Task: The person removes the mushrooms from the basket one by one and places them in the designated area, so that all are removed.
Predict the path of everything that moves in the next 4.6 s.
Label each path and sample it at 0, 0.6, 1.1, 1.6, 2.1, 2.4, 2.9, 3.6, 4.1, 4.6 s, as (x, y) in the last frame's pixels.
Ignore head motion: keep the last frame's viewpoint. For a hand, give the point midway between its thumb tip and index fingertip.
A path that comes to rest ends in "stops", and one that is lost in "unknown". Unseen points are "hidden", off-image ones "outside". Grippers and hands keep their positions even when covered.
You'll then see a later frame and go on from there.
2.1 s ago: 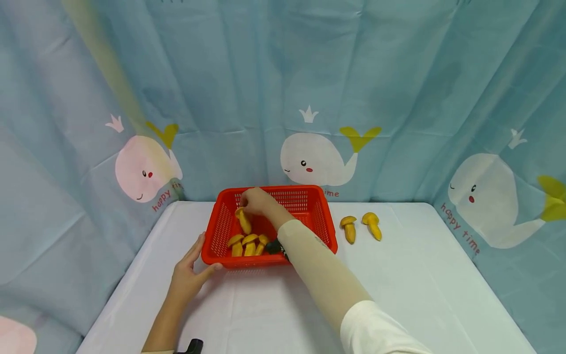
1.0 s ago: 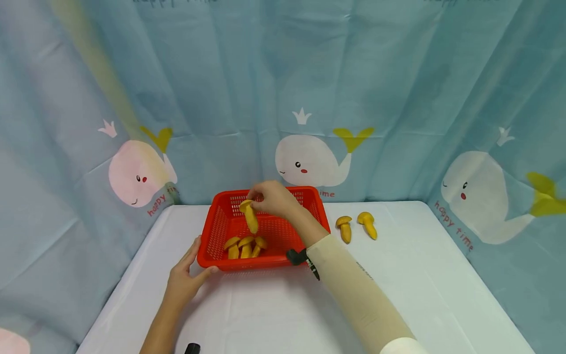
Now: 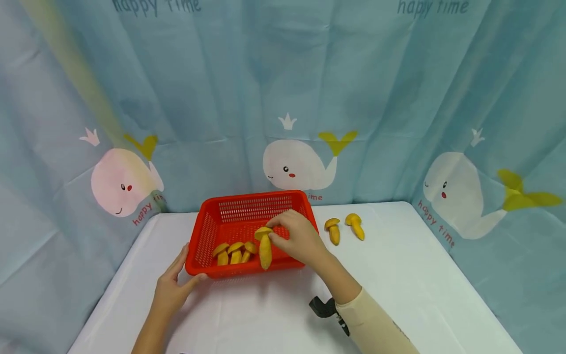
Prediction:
yellow toy mushroom: (264, 247) (293, 255) (313, 251) (331, 255) (344, 249) (350, 246) (371, 236) (380, 234) (379, 228) (379, 225)
right hand: (262, 232) (291, 242) (312, 240) (330, 242) (342, 238) (348, 234) (370, 224) (382, 224) (379, 218) (375, 214)

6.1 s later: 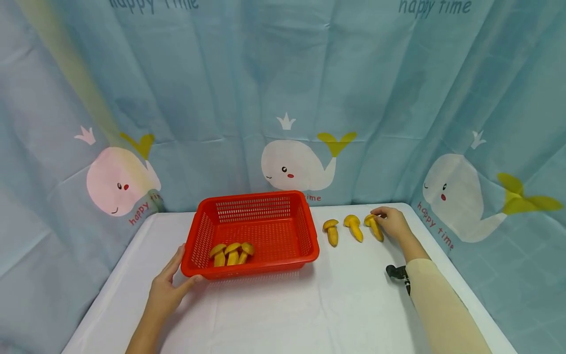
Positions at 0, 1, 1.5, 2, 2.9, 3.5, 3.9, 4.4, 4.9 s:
right hand: (371, 216) (372, 216) (368, 212) (351, 214) (292, 217) (254, 222) (239, 228) (234, 230) (234, 236)

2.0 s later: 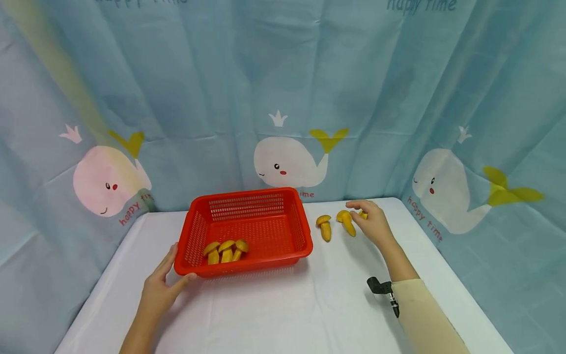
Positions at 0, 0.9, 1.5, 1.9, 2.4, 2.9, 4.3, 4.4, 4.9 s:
right hand: (344, 210) (286, 214) (249, 220) (233, 226) (229, 228) (229, 234) (231, 244) stops

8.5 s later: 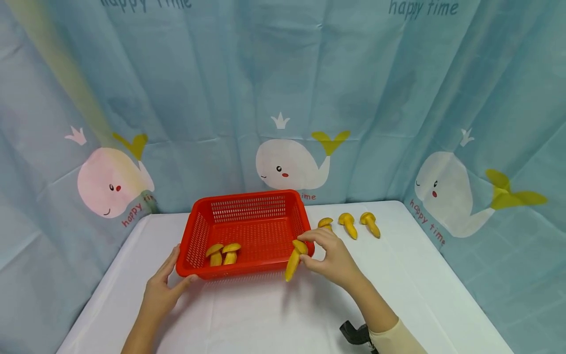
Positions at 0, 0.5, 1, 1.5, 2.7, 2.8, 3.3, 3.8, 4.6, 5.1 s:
yellow toy mushroom: (295, 259) (302, 260) (314, 253) (324, 251) (329, 257) (330, 259) (330, 261) (338, 261) stops
right hand: (292, 251) (298, 249) (311, 244) (321, 242) (326, 250) (324, 251) (325, 253) (333, 254) stops

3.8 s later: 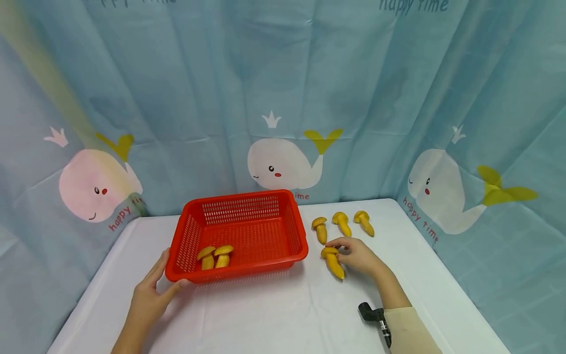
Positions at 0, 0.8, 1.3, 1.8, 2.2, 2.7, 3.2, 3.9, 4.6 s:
right hand: (328, 253) (326, 257) (328, 255) (329, 249) (322, 248) (309, 236) (262, 231) (215, 241) (207, 244)

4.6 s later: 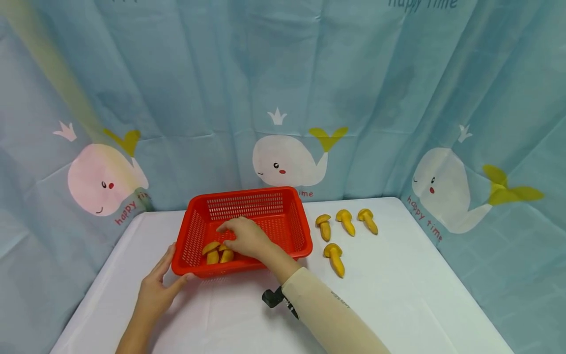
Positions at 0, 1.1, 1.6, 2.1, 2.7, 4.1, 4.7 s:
yellow toy mushroom: (226, 254) (226, 254) (226, 254) (226, 253) (226, 253) (229, 245) (246, 245)
right hand: (212, 240) (215, 248) (218, 248) (220, 249) (220, 249) (224, 236) (241, 234)

